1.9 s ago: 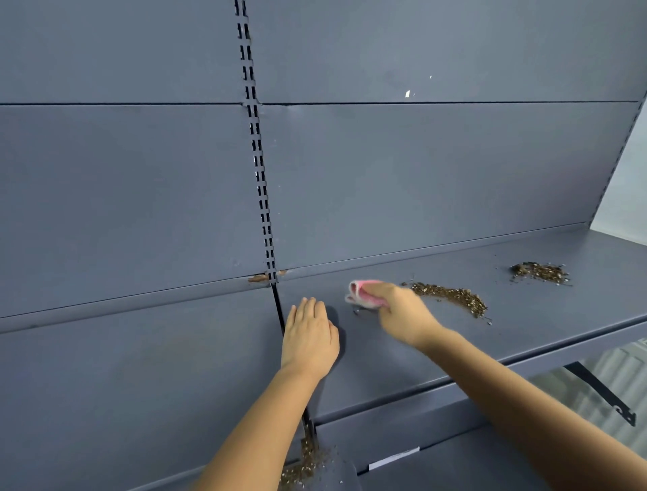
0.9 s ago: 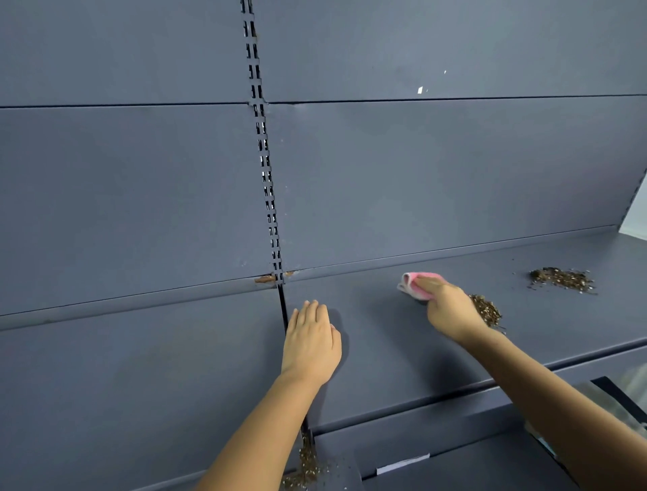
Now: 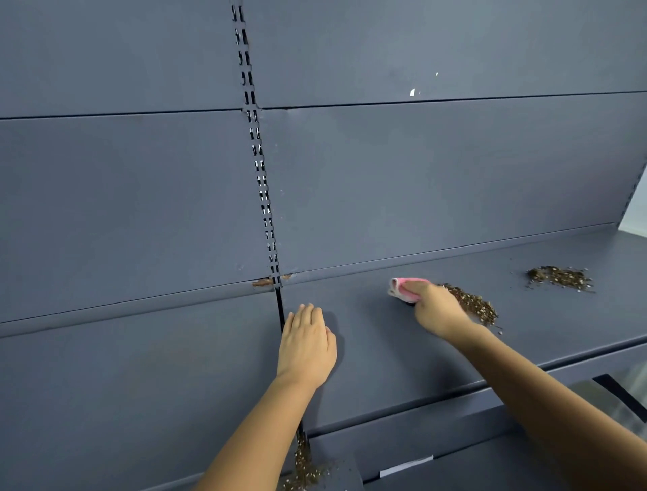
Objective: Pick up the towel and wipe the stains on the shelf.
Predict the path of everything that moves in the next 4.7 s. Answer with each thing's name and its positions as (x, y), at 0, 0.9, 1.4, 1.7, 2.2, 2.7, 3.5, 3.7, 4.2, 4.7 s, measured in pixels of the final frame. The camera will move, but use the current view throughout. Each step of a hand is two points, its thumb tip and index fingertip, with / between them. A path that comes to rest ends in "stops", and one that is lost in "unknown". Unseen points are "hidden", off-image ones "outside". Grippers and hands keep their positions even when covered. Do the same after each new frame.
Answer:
pink towel: (407, 290) (425, 285) (345, 306) (387, 289) (353, 303) (418, 318) (485, 294) (457, 278) (382, 300) (429, 287)
left hand: (322, 320)/(317, 296) (329, 322)/(317, 300) (326, 321)/(313, 299) (326, 321)/(313, 301) (327, 304)/(317, 293) (362, 303)/(356, 294) (356, 304)/(350, 294) (357, 304)/(352, 292) (353, 304)/(351, 299) (351, 302)/(346, 287)
right hand: (422, 300)/(392, 299) (427, 298)/(406, 286) (352, 325)/(338, 336) (388, 299)/(369, 297) (372, 312)/(358, 326) (434, 332)/(416, 336) (494, 300)/(474, 299) (476, 284)/(443, 273) (385, 317)/(376, 320) (436, 302)/(419, 301)

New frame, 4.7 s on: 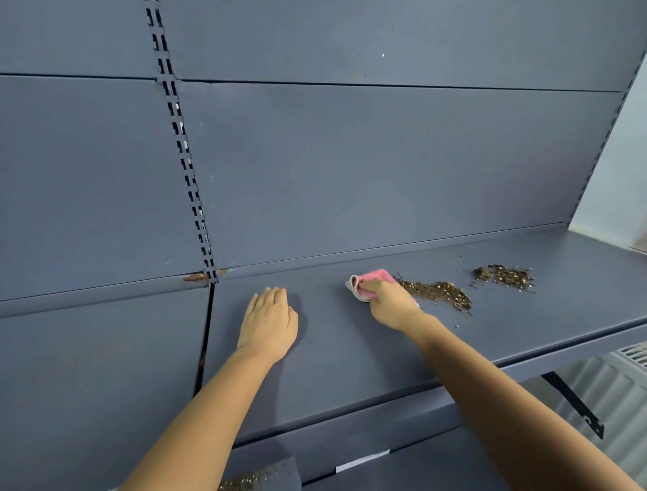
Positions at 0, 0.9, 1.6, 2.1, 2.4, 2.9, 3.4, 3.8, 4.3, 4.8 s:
pink towel: (371, 284) (340, 283) (319, 282) (316, 254) (285, 278) (361, 268) (348, 287) (325, 312) (403, 312) (379, 334)
left hand: (284, 300)/(282, 284) (280, 302)/(275, 272) (280, 302)/(276, 272) (283, 302)/(277, 273) (275, 303)/(268, 264) (282, 303)/(274, 271) (282, 304)/(277, 273) (281, 302)/(276, 281) (322, 296)/(321, 287) (326, 296)/(320, 271)
right hand: (378, 300)/(358, 300) (344, 296)/(325, 282) (322, 298)/(303, 300) (336, 263)/(316, 265) (266, 295)/(261, 303) (364, 280)/(353, 280) (351, 297)/(332, 292) (345, 323)/(319, 335) (421, 327)/(388, 307) (399, 349)/(365, 327)

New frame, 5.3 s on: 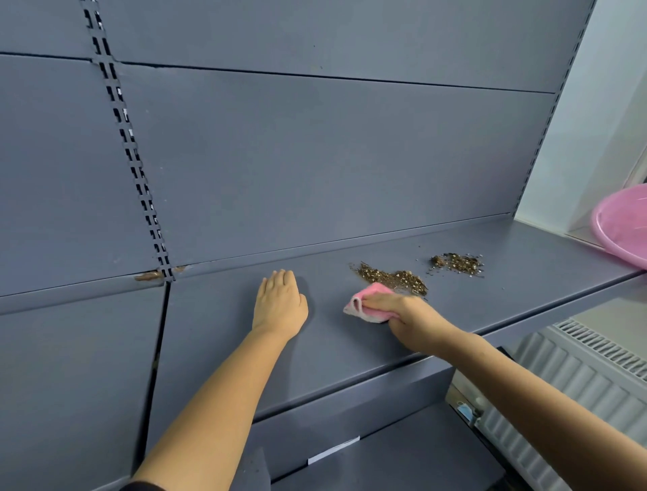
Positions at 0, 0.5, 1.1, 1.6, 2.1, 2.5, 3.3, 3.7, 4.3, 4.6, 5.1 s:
pink towel: (370, 303) (383, 298) (360, 297) (329, 298) (366, 273) (329, 266) (315, 259) (353, 264) (324, 279) (359, 284) (378, 280)
left hand: (290, 290)/(286, 268) (290, 290)/(287, 266) (292, 287)/(288, 263) (294, 287)/(288, 264) (291, 286)/(287, 263) (293, 285)/(288, 259) (292, 286)/(287, 262) (290, 285)/(287, 261) (291, 285)/(287, 260) (291, 286)/(289, 262) (300, 284)/(299, 271)
right hand: (400, 314)/(368, 309) (410, 314)/(373, 305) (380, 310)/(352, 296) (360, 312)/(335, 318) (384, 288)/(372, 283) (351, 274)/(324, 274) (333, 268)/(313, 268) (350, 273)/(339, 262) (327, 290)/(306, 284) (364, 297)/(344, 294) (403, 298)/(385, 299)

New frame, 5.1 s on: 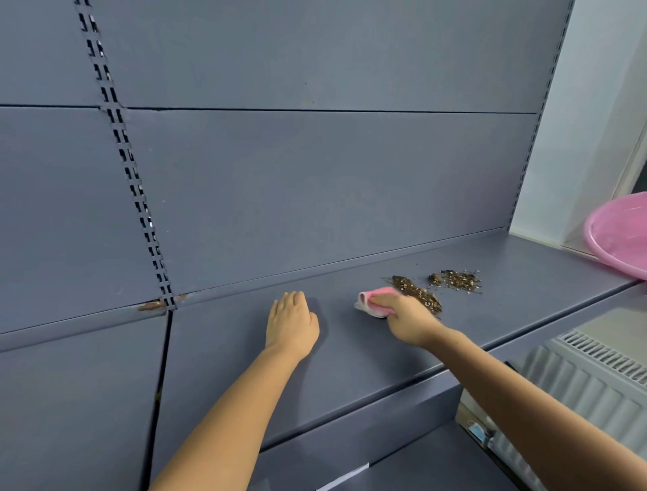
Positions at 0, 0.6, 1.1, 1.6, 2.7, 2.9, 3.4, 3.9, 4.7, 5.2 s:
pink towel: (377, 302) (401, 304) (415, 290) (399, 290) (367, 276) (333, 290) (375, 277) (332, 287) (370, 264) (258, 310)
left hand: (301, 308)/(299, 295) (319, 309)/(315, 290) (331, 303)/(330, 292) (321, 304)/(317, 286) (321, 305)/(314, 281) (319, 304)/(316, 283) (319, 305)/(311, 280) (319, 305)/(312, 276) (320, 302)/(312, 277) (224, 309)/(218, 307)
right hand: (402, 319)/(385, 320) (412, 316)/(380, 322) (435, 298)/(413, 298) (418, 309)/(402, 305) (379, 285)/(360, 290) (339, 304)/(324, 306) (388, 287)/(377, 289) (335, 300)/(318, 313) (388, 271)/(362, 263) (277, 327)/(262, 336)

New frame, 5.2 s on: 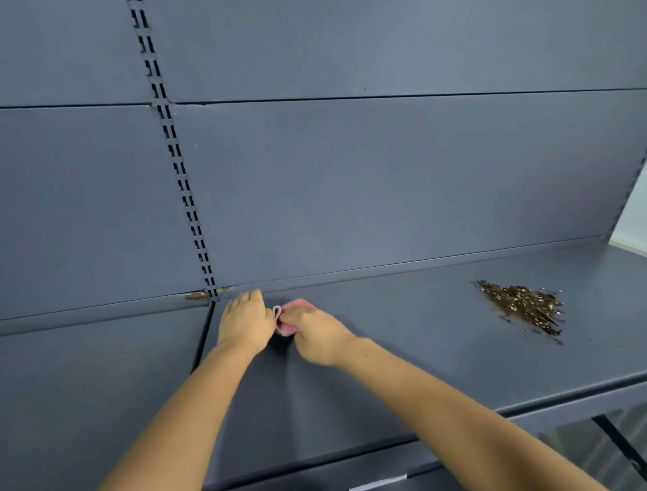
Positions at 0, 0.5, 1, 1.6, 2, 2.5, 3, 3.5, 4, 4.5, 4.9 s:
pink towel: (291, 315) (390, 293) (472, 303) (506, 289) (458, 300) (477, 281) (480, 281) (436, 284) (470, 283) (499, 312) (542, 308)
left hand: (259, 308)/(255, 304) (324, 303)/(321, 292) (422, 305)/(417, 290) (425, 306)/(419, 286) (426, 305)/(420, 286) (425, 306)/(419, 282) (423, 305)/(417, 280) (423, 306)/(418, 280) (425, 304)/(418, 282) (423, 307)/(419, 284) (429, 304)/(421, 280)
right hand: (310, 333)/(292, 343) (387, 306)/(370, 289) (474, 318)/(452, 303) (519, 299)/(493, 304) (463, 313)/(438, 298) (498, 295)/(472, 289) (478, 292)/(459, 275) (434, 300)/(416, 303) (480, 295)/(458, 277) (517, 334)/(490, 336) (561, 321)/(519, 301)

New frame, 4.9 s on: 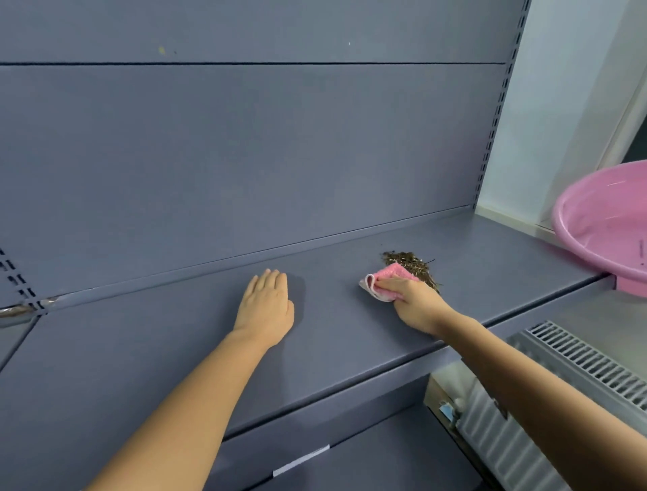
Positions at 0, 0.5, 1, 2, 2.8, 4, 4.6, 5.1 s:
pink towel: (387, 282) (415, 266) (360, 276) (391, 255) (414, 265) (335, 252) (352, 254) (410, 261)
left hand: (282, 291)/(279, 266) (325, 287)/(316, 267) (324, 287)/(315, 263) (324, 286)/(315, 264) (329, 284)/(324, 265) (315, 270)/(307, 242) (318, 271)/(312, 249) (319, 273)/(315, 248)
right hand: (401, 293)/(371, 278) (437, 275)/(417, 276) (357, 290)/(353, 286) (389, 267)/(375, 255) (427, 279)/(404, 286) (333, 266)/(318, 262) (361, 266)/(346, 259) (412, 273)/(392, 256)

